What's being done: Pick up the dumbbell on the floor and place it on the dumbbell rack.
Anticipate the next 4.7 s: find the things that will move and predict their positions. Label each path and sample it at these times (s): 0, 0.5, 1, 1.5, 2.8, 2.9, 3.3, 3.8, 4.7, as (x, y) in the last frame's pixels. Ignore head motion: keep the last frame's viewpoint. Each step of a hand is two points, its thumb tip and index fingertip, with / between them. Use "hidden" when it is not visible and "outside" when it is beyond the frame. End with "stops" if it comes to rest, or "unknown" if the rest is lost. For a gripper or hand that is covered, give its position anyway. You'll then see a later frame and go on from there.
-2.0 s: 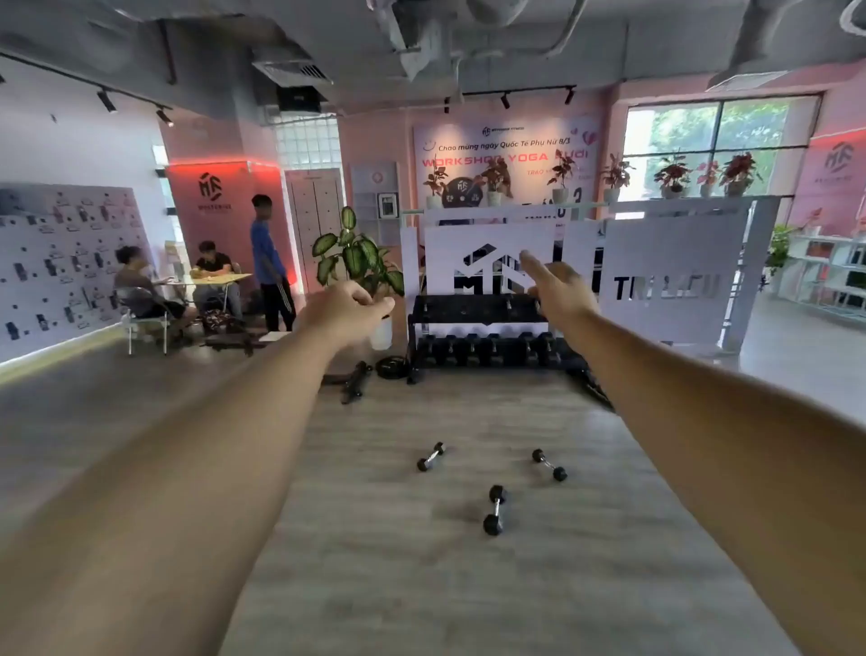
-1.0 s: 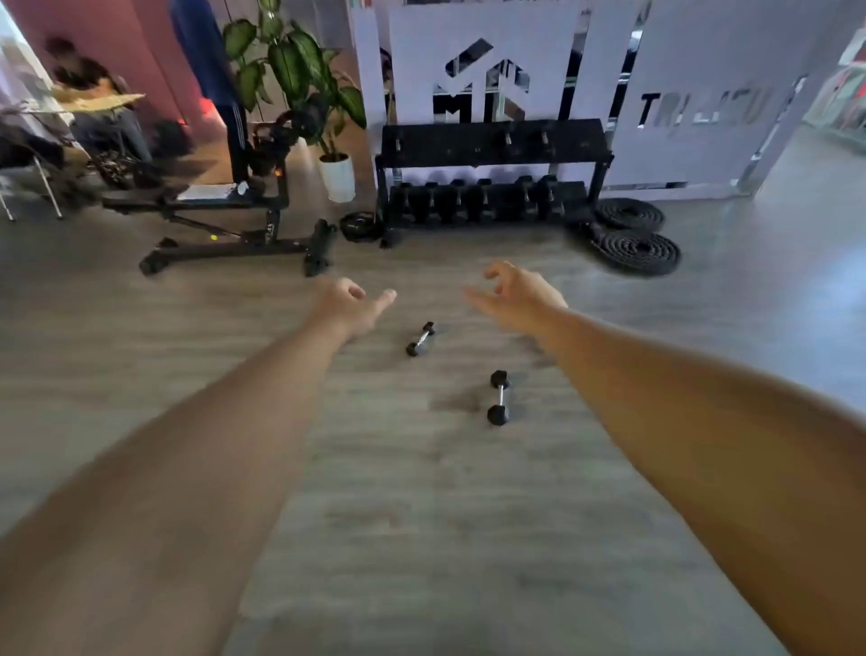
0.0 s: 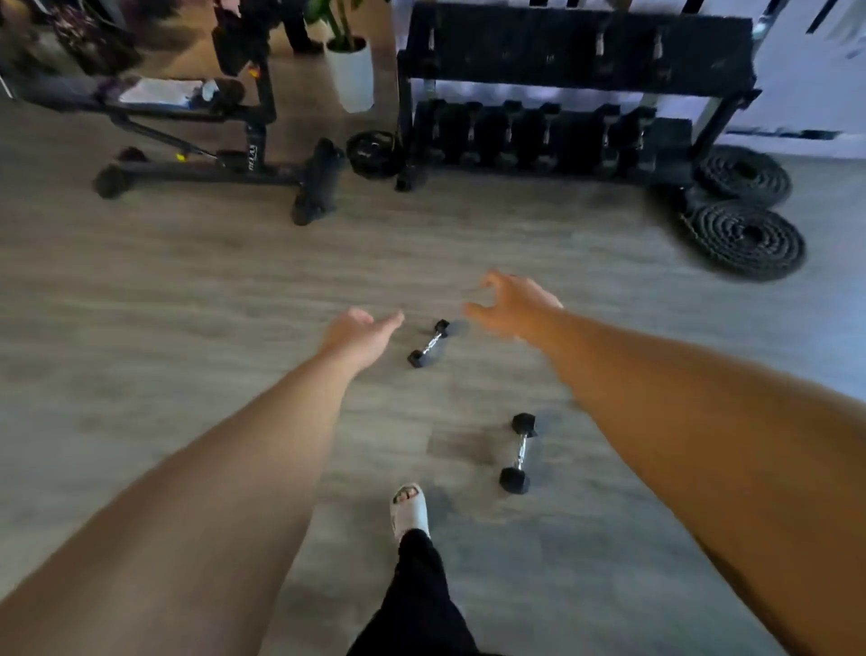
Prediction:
small black hex dumbbell: (429, 344) (429, 344) (429, 344) (429, 344) (404, 163) (404, 125) (394, 41) (417, 19) (455, 20)
left hand: (402, 311)/(377, 335) (389, 258)/(372, 279) (401, 260)/(393, 278) (411, 321)/(399, 336) (391, 152)/(379, 145) (391, 114)/(380, 103) (386, 17)/(379, 3) outside (459, 1)/outside
right hand: (462, 305)/(480, 284) (428, 241)/(444, 240) (420, 251)/(433, 253) (424, 311)/(435, 311) (422, 163)/(431, 171) (423, 127)/(432, 137) (409, 57)/(414, 68) (425, 34)/(433, 48) (457, 30)/(462, 45)

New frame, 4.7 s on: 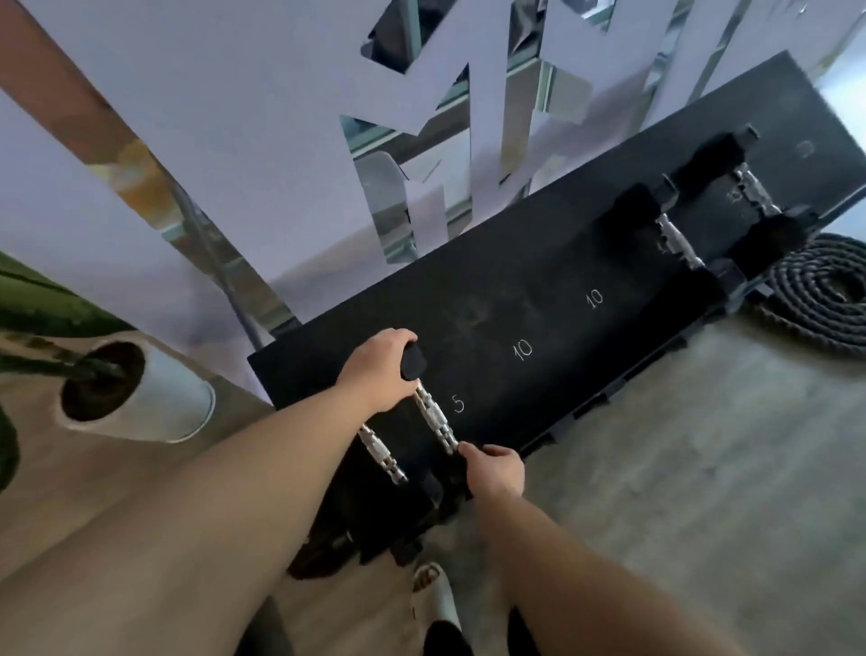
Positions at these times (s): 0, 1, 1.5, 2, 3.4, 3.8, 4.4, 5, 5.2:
small black hex dumbbell: (434, 415) (459, 407) stops
medium black hex dumbbell: (382, 454) (382, 454) (382, 454) (380, 450) (536, 333) (598, 296) (618, 290) stops
left hand: (420, 381)/(415, 334) (437, 383)/(437, 347) (377, 410)/(365, 373) (358, 432)/(361, 373) (516, 309)/(524, 259) (581, 276)/(583, 230) (590, 262)/(598, 224) (594, 279)/(594, 255) (635, 302)/(625, 284)
right hand: (461, 440)/(479, 445) (481, 442)/(503, 434) (434, 464)/(462, 474) (395, 476)/(442, 478) (550, 366)/(584, 375) (616, 323)/(645, 332) (635, 327)/(659, 333) (686, 328)/(697, 332) (752, 369)/(757, 377)

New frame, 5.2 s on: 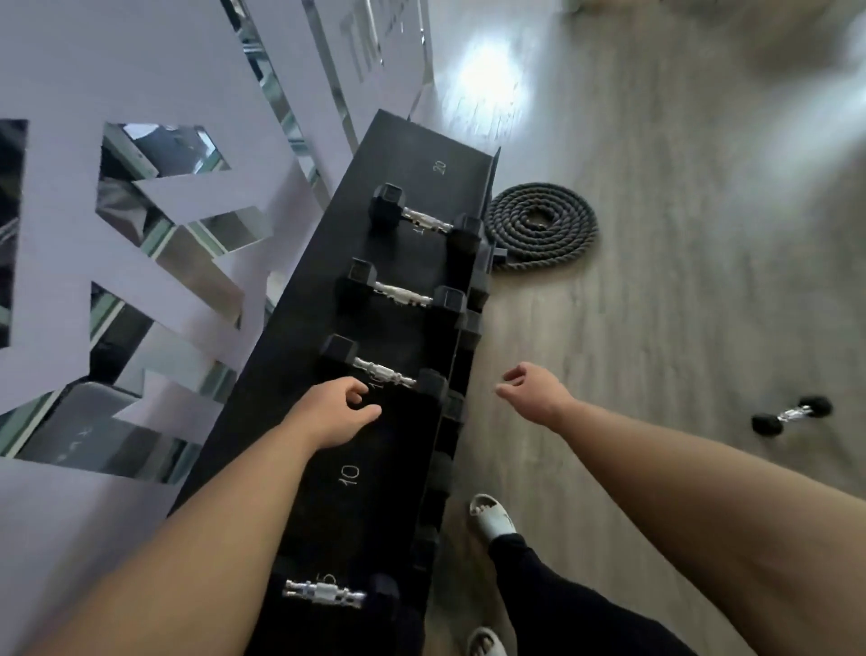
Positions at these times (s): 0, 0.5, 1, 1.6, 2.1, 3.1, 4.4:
small black hex dumbbell: hidden (795, 416) (795, 416) (795, 416) (795, 416) (797, 409) (807, 470)
left hand: (381, 407)/(368, 390) (644, 416)/(610, 403) outside outside outside/(846, 365) (781, 407)/(761, 404) (776, 468)/(693, 458)
right hand: (494, 387)/(505, 383) (837, 466)/(844, 482) outside outside outside (812, 398)/(817, 397) (805, 452)/(795, 430)

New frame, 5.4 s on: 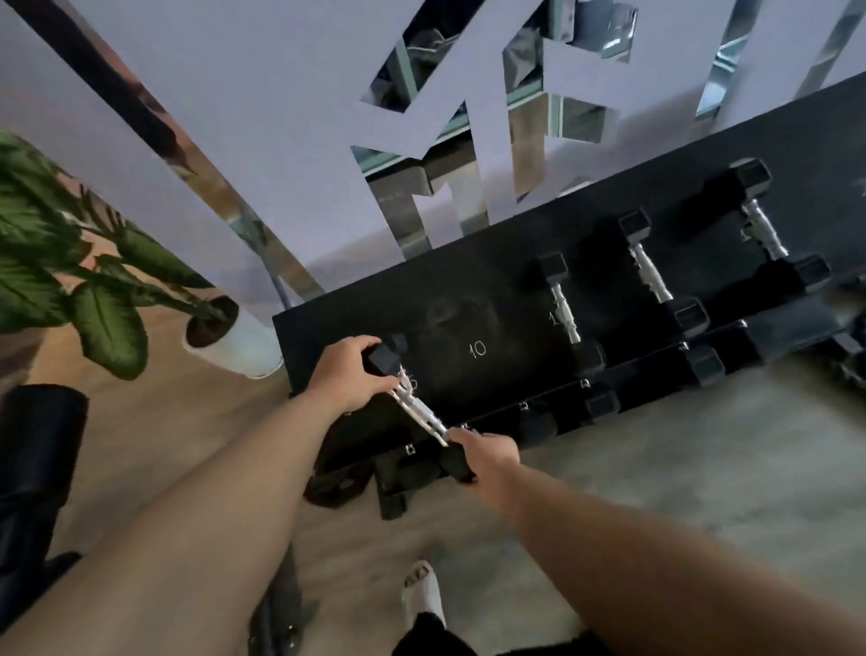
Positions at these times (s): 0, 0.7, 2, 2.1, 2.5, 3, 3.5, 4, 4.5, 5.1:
small black hex dumbbell: (421, 411) (341, 401) (339, 410) (335, 410) (340, 403) stops
left hand: (400, 382)/(378, 341) (332, 375)/(338, 343) (330, 390)/(341, 355) (332, 391)/(340, 356) (367, 364)/(370, 362) (572, 642)/(563, 586) unknown
right hand: (439, 433)/(454, 442) (350, 419)/(379, 437) (348, 442)/(378, 437) (360, 434)/(387, 434) (433, 409)/(439, 423) outside unknown

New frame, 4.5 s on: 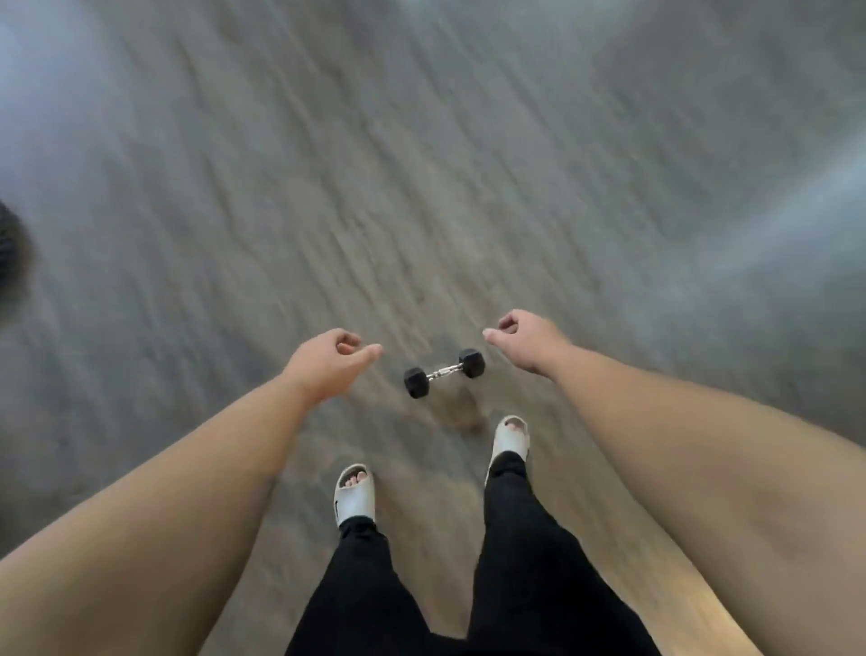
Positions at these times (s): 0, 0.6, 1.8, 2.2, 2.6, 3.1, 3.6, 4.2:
medium black hex dumbbell: (444, 372) (444, 372) (368, 382) (182, 541) outside outside outside outside
left hand: (382, 344)/(363, 347) (427, 346)/(410, 351) (339, 385)/(309, 389) (99, 579)/(35, 600) outside outside unknown
right hand: (483, 331)/(497, 331) (469, 328)/(480, 327) (388, 362)/(403, 343) (212, 505)/(255, 450) outside outside outside outside

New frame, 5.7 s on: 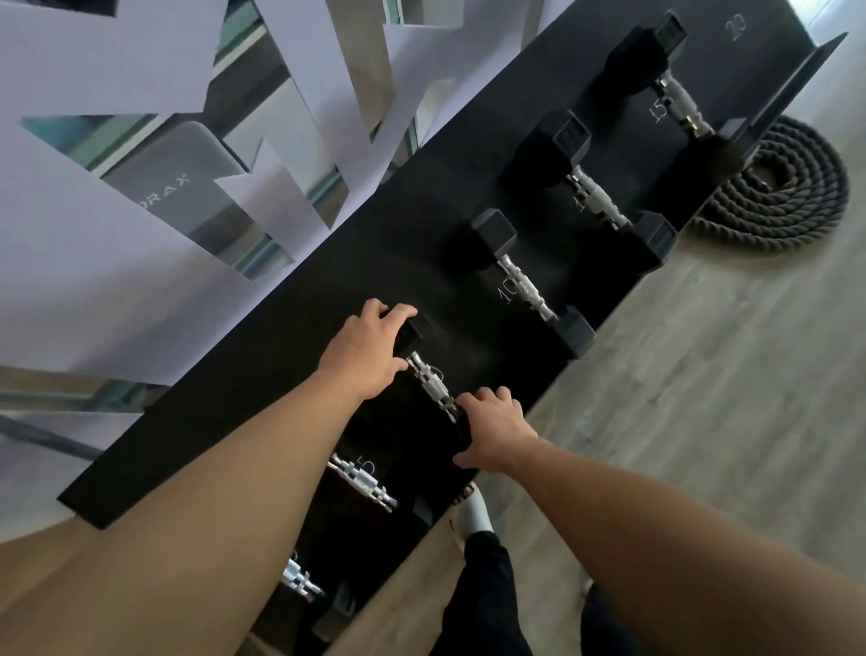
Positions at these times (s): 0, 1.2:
right hand: (453, 460)/(459, 405) (472, 445)/(466, 391)

